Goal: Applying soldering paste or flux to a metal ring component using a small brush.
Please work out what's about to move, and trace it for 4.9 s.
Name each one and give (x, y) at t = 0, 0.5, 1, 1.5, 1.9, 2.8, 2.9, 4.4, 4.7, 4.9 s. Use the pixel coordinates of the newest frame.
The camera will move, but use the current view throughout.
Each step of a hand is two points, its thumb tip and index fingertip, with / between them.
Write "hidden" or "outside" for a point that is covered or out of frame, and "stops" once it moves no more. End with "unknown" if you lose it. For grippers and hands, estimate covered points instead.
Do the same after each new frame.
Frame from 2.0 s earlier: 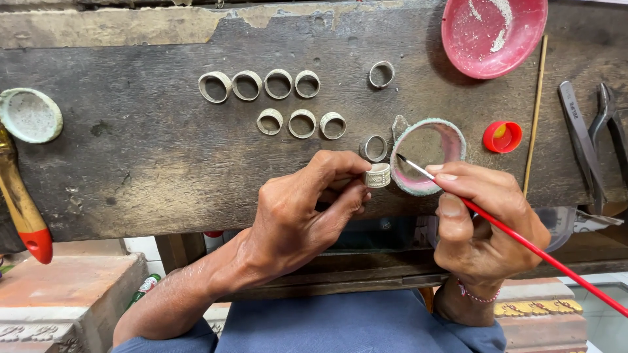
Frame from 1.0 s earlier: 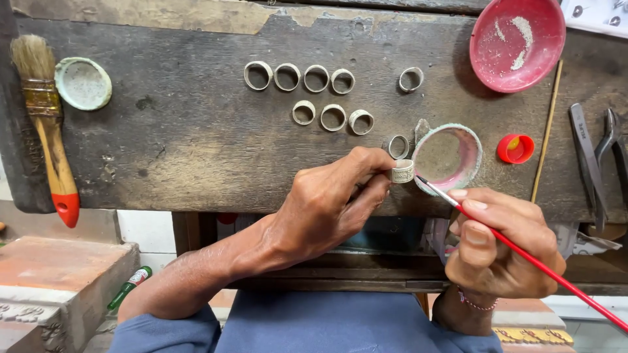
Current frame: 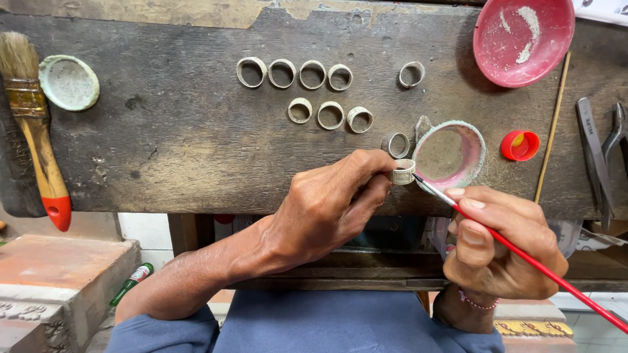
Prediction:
thin red-handled brush: (525, 255) (524, 255) (523, 256) (520, 254) (522, 255) (534, 229) (532, 229) (524, 231) (526, 227) (530, 227)
right hand: (480, 222)/(479, 214) (474, 220)/(472, 211) (481, 220)/(477, 215) (478, 218)/(475, 212) (482, 219)/(478, 215) (484, 192)/(483, 183) (482, 192)/(478, 183) (476, 190)/(473, 185) (481, 194)/(479, 189) (493, 203)/(492, 196)

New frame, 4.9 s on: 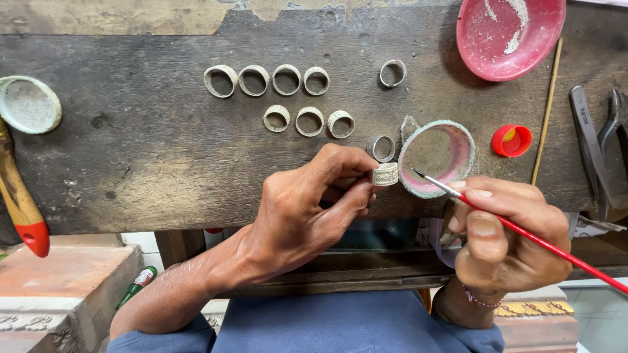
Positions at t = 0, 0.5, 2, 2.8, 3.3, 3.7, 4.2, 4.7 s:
thin red-handled brush: (522, 231) (514, 270) (510, 271) (510, 271) (510, 267) (510, 269) (511, 263) (512, 262)
right hand: (483, 207)/(482, 199) (470, 229)/(469, 224) (461, 226)/(461, 220) (465, 228)/(463, 222) (462, 225)/(459, 222) (463, 228)/(462, 222) stops

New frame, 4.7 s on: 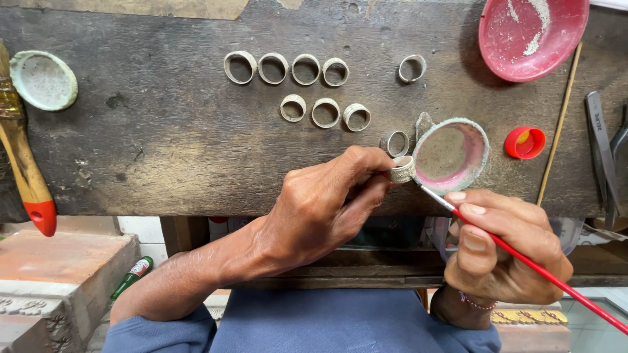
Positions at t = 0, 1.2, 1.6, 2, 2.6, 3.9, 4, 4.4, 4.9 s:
thin red-handled brush: (525, 260) (536, 237) (534, 236) (535, 234) (535, 239) (526, 257) (527, 257) (525, 251) (524, 251)
right hand: (481, 222)/(478, 217) (483, 191)/(479, 188) (484, 190)/(475, 186) (484, 189)/(476, 187) (497, 213)/(494, 205) (483, 220)/(479, 215) (487, 223)/(484, 217) (487, 219)/(479, 213) (487, 223)/(480, 214)

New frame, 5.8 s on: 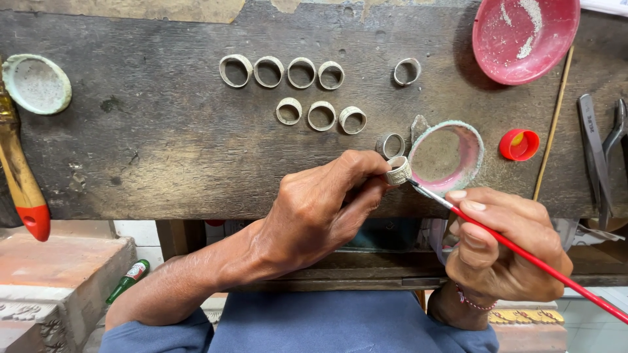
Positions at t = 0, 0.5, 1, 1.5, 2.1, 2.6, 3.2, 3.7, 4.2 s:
thin red-handled brush: (520, 251) (521, 253) (523, 254) (527, 255) (535, 226) (536, 225) (533, 230) (534, 223) (523, 268)
left hand: (380, 180)/(383, 177) (382, 181)/(383, 172) (382, 180)/(382, 172) (382, 180)/(384, 166) (387, 186)/(388, 172) (380, 178)/(385, 161) stops
right hand: (482, 226)/(474, 213) (488, 228)/(478, 220) (490, 231)/(483, 217) (486, 229)/(489, 216) (483, 188)/(486, 184) (483, 183)/(488, 175) (482, 185)/(480, 179) (493, 201)/(498, 192) (481, 232)/(486, 226)

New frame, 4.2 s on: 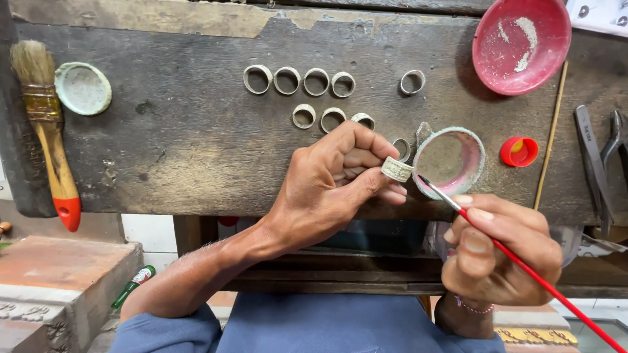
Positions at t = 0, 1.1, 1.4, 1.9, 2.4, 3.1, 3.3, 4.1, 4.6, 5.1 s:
thin red-handled brush: (521, 263) (514, 265) (513, 264) (511, 263) (517, 261) (536, 209) (534, 208) (536, 223) (521, 264) (520, 263)
right hand: (482, 229)/(487, 224) (470, 216)/(471, 220) (472, 217)/(473, 221) (469, 214)/(468, 217) (478, 226)/(480, 221) (493, 184)/(488, 175) (489, 182)/(485, 173) (504, 205)/(503, 194) (488, 225)/(480, 221) (484, 226)/(477, 220)

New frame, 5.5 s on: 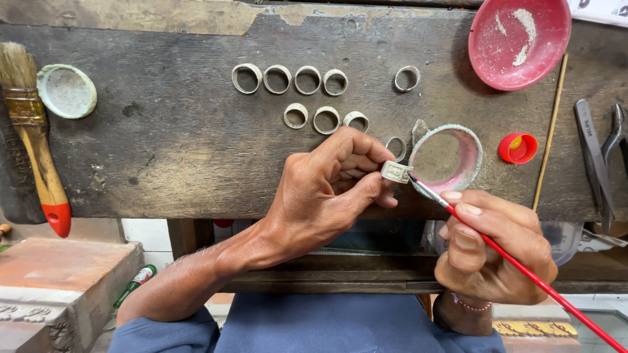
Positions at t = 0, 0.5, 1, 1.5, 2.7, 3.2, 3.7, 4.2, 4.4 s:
patterned silver ring: (396, 173) (396, 172) (395, 172) (396, 172) (397, 186) (393, 189) (395, 183) stops
thin red-handled brush: (514, 263) (511, 260) (511, 260) (511, 260) (517, 198) (514, 192) (521, 194) stops
left hand: (386, 176)/(387, 168) (385, 176)/(386, 168) (384, 177)/(384, 165) (387, 179)/(384, 164) (385, 187)/(391, 175) (376, 190)/(385, 176) (383, 184)/(387, 173) stops
right hand: (480, 219)/(472, 220) (476, 220)/(472, 217) (476, 220)/(472, 218) (474, 218)/(470, 219) (491, 180)/(489, 176) (492, 177)/(491, 175) (493, 178)/(494, 176) (489, 173)/(486, 171) (501, 180)/(497, 178)

